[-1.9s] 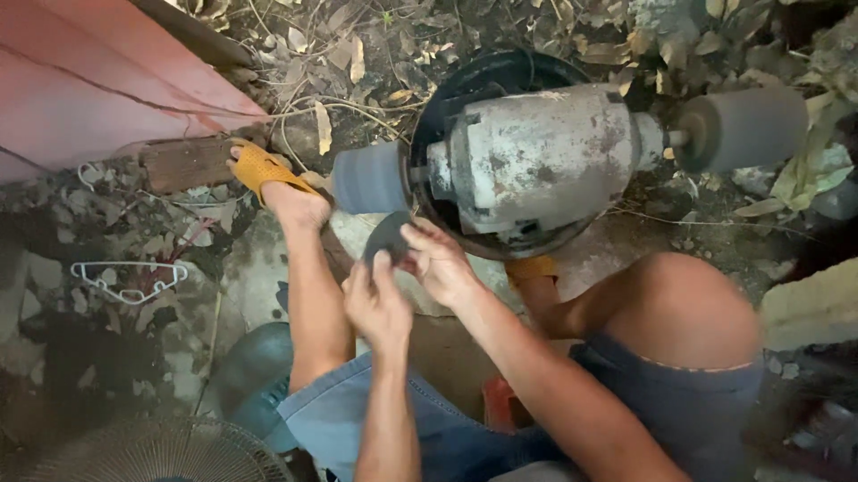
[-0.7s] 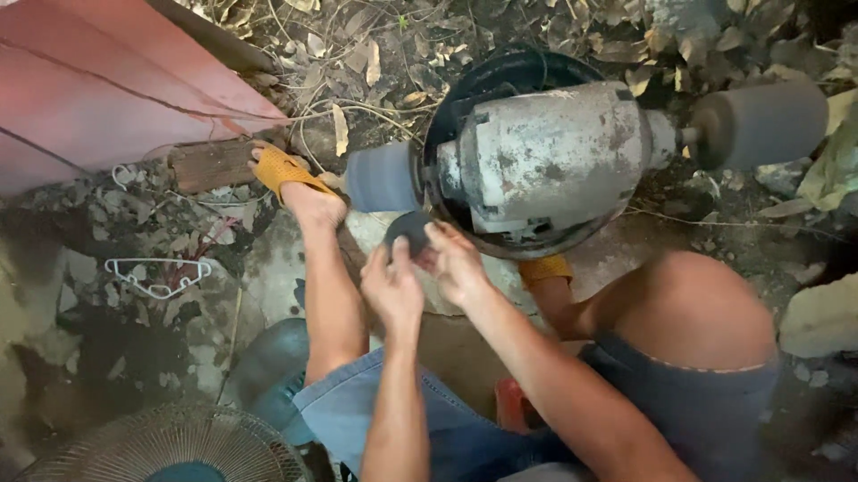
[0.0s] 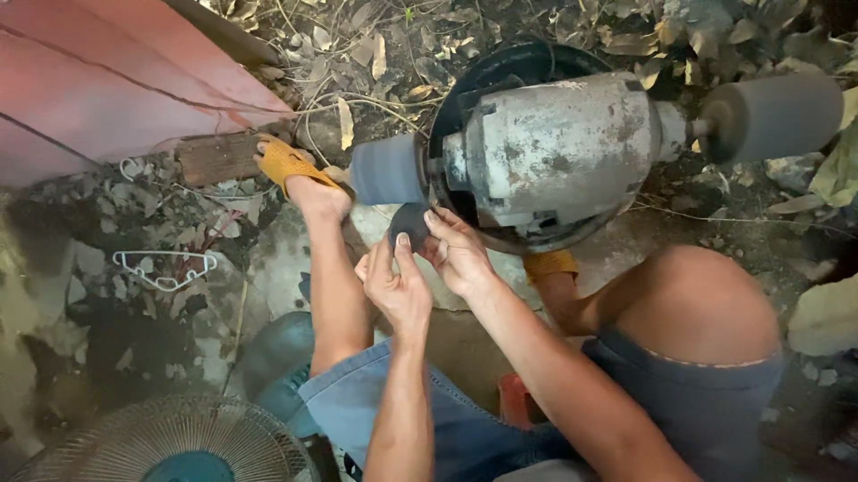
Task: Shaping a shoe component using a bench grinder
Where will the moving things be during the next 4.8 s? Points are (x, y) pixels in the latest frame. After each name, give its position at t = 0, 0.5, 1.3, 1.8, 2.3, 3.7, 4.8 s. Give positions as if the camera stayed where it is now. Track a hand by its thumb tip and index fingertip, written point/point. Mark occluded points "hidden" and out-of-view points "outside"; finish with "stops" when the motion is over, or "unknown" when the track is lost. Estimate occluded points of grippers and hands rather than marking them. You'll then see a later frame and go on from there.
flat dark rubber sole piece: (409, 226) (376, 263) (413, 220) (411, 263) (415, 224) (407, 229) (415, 222)
left hand: (399, 239)/(405, 234) (369, 292)/(364, 282) (409, 217)/(416, 221) (400, 272)/(394, 269) (411, 218)/(417, 221) (403, 228)/(405, 225) (402, 231)/(405, 227)
right hand: (427, 214)/(424, 208) (375, 258)/(382, 230) (441, 221)/(445, 221) (405, 242)/(404, 227) (425, 221)/(425, 213) (417, 236)/(415, 221) (429, 210)/(430, 205)

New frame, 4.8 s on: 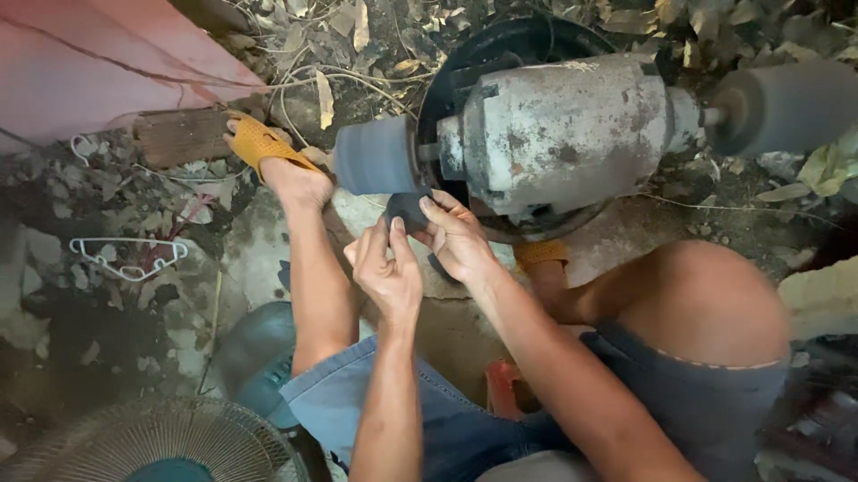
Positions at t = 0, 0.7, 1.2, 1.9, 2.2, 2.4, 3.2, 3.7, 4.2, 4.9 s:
flat dark rubber sole piece: (408, 212) (382, 236) (426, 206) (399, 223) (397, 229) (389, 232) (405, 215) (395, 225) (406, 236) (409, 218)
left hand: (394, 222)/(398, 218) (379, 264)/(384, 264) (409, 201)/(416, 212) (393, 245)/(395, 237) (391, 254)/(394, 248) (386, 256)/(398, 259) (396, 230)/(403, 232) (390, 255)/(395, 254) (395, 223)/(398, 226) (401, 208)/(405, 201)
right hand: (421, 199)/(423, 192) (392, 215)/(394, 206) (439, 195)/(443, 194) (412, 207)/(413, 199) (407, 210)/(408, 201) (402, 213)/(404, 205) (421, 204)/(421, 200) (405, 208)/(408, 204) (406, 212)/(407, 202) (416, 194)/(415, 188)

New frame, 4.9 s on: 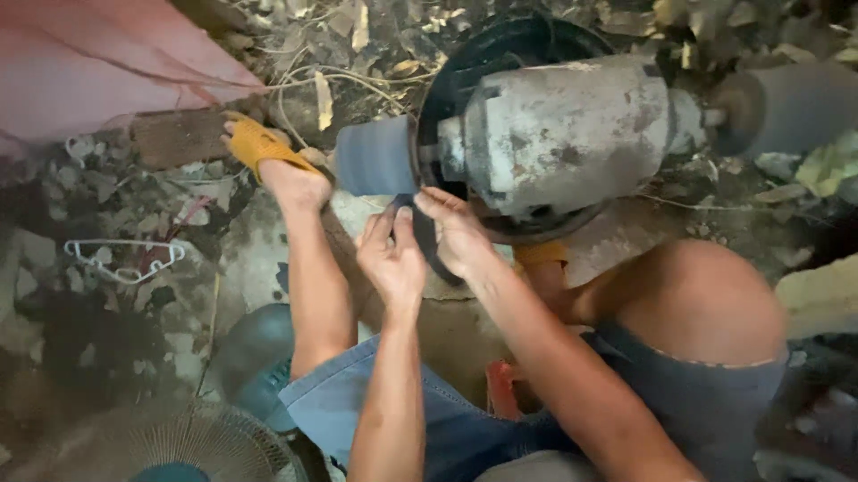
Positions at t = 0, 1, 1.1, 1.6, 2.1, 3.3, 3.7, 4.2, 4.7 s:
flat dark rubber sole piece: (409, 218) (333, 320) (335, 333) (375, 310) (410, 219) (233, 370) (273, 329) (323, 319) hidden
flat dark rubber sole piece: (445, 270) (445, 270) (445, 270) (445, 270) (445, 270) (445, 270) (445, 270) (445, 270) (414, 281)
left hand: (401, 208)/(405, 201) (328, 325)/(318, 315) (337, 341)/(327, 331) (368, 308)/(364, 299) (404, 213)/(404, 206) (245, 377)/(238, 386) (280, 343)/(290, 346) (323, 321)/(323, 318) (245, 383)/(242, 369)
right hand: (416, 193)/(415, 188) (342, 314)/(332, 294) (332, 331)/(326, 310) (376, 272)/(369, 271) (419, 200)/(421, 195) (347, 322)/(341, 308) (437, 294)/(426, 267) (456, 277)/(439, 252) (416, 265)/(424, 253)

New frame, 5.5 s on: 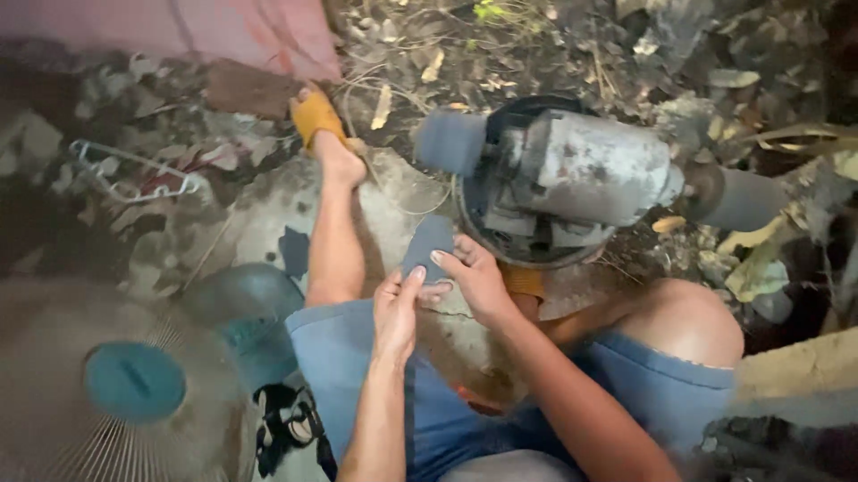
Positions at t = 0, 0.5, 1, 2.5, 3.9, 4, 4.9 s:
flat dark rubber sole piece: (428, 250) (444, 195) (440, 210) (443, 184) (445, 183) (443, 185) (447, 206)
left hand: (424, 266)/(428, 269) (439, 198)/(439, 207) (440, 215)/(427, 217) (436, 196)/(437, 198) (436, 207)/(439, 207) (435, 201)/(438, 206) (433, 230)/(427, 228)
right hand: (429, 255)/(432, 244) (451, 200)/(456, 176) (447, 221)/(450, 185) (450, 192)/(456, 188) (445, 203)/(447, 180) (445, 200)/(447, 182) (453, 214)/(454, 189)

